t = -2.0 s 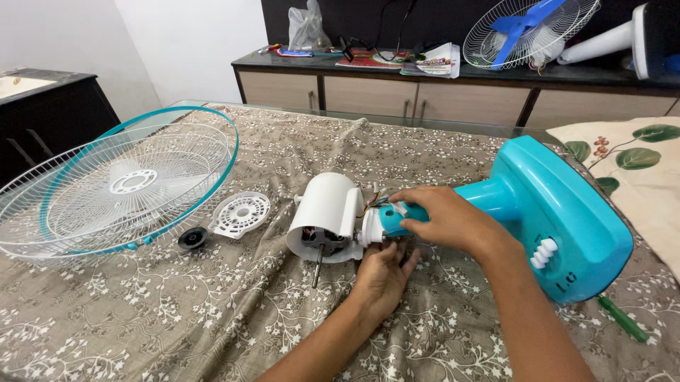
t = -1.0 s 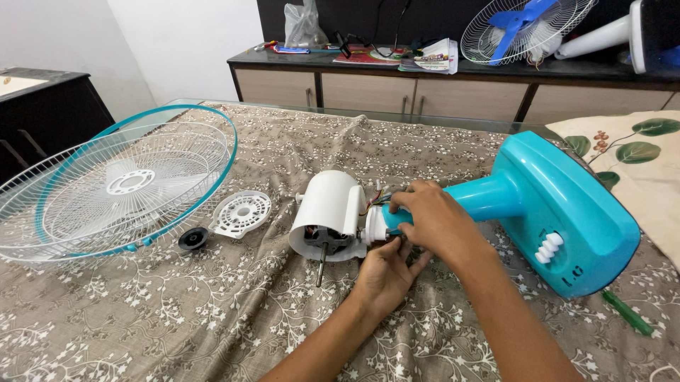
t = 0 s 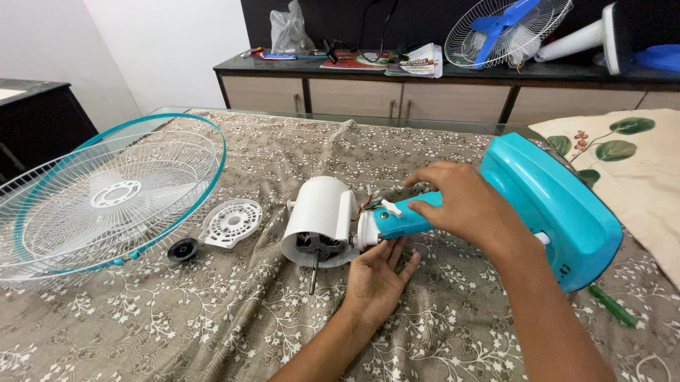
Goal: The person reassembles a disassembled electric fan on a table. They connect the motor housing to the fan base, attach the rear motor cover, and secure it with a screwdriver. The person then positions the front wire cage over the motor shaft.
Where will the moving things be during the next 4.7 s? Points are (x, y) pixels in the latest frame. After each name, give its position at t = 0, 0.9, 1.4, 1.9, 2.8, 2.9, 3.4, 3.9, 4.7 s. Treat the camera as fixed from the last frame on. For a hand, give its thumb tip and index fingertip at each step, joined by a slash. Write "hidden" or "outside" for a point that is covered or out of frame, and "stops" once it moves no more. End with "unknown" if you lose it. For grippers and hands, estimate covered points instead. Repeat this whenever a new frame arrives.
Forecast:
teal fan stand with white motor housing: (467, 204) (479, 204) (477, 204) (490, 202) (476, 200) stops
green-handled screwdriver: (609, 303) (600, 295) (667, 236) (398, 179) (390, 194) (390, 195) (405, 173) (391, 181) (392, 185)
right hand: (415, 211)/(409, 184) (605, 313)/(618, 302) (637, 234)/(664, 232) (396, 177)/(405, 172) (384, 204)/(384, 184) (383, 206)/(382, 187) (386, 175)/(389, 169) (376, 178)/(388, 179) (383, 185)/(382, 178)

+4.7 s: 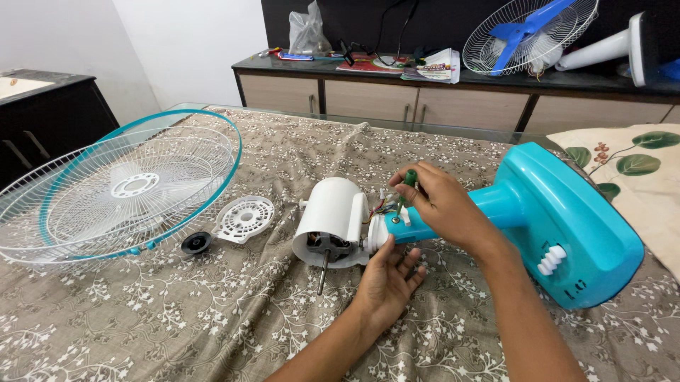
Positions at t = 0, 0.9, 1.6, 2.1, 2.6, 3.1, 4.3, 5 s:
green-handled screwdriver: (406, 189) (395, 191) (399, 193) (402, 190) (396, 194) (392, 195) (399, 198) (401, 196)
left hand: (390, 236)/(401, 241) (391, 236)/(402, 242) (391, 236)/(403, 241) (391, 236)/(403, 240) (391, 235)/(403, 240) (389, 236)/(403, 241) (395, 240)/(405, 242) (395, 262)/(394, 258)
right hand: (396, 189)/(395, 182) (386, 187)/(385, 169) (383, 189)/(390, 175) (397, 188)/(393, 170) (397, 192)/(389, 170) (390, 190)/(382, 168) (394, 193)/(400, 178) (401, 196)/(394, 176)

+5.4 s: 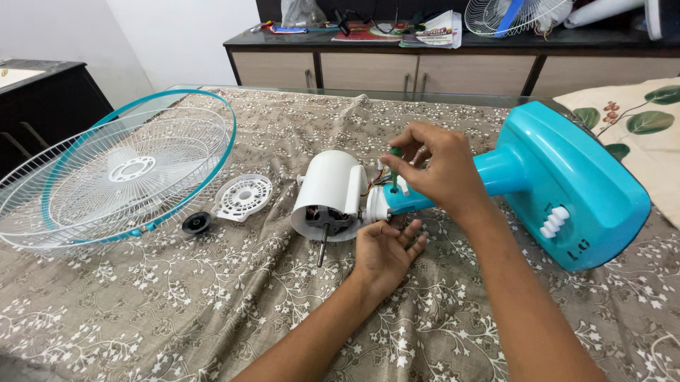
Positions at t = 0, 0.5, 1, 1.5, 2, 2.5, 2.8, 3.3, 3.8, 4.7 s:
right hand: (380, 160)/(390, 150) (389, 159)/(378, 140) (394, 157)/(386, 136) (375, 159)/(393, 153) (387, 157)/(382, 142) (380, 153)/(398, 145) (384, 160)/(387, 144) (387, 157)/(387, 143) (383, 159)/(389, 148) (391, 155)/(382, 140)

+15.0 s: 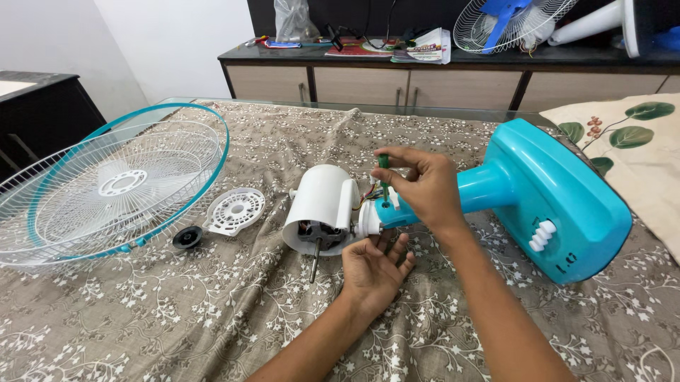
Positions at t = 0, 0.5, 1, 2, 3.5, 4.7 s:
teal fan stand with white motor housing: (480, 188) (481, 187) (483, 186) (481, 186) (475, 190) (475, 207)
green-handled screwdriver: (384, 176) (386, 180) (385, 178) (387, 176) (471, 264) (445, 271)
left hand: (379, 248)/(382, 233) (379, 248)/(383, 232) (380, 249)/(382, 232) (381, 246)/(384, 229) (364, 219)/(394, 215) (366, 220)/(394, 214)
right hand: (374, 173)/(377, 151) (386, 174)/(376, 157) (379, 170)/(379, 154) (386, 161)/(383, 147) (474, 192)/(471, 201) (467, 198)/(468, 212)

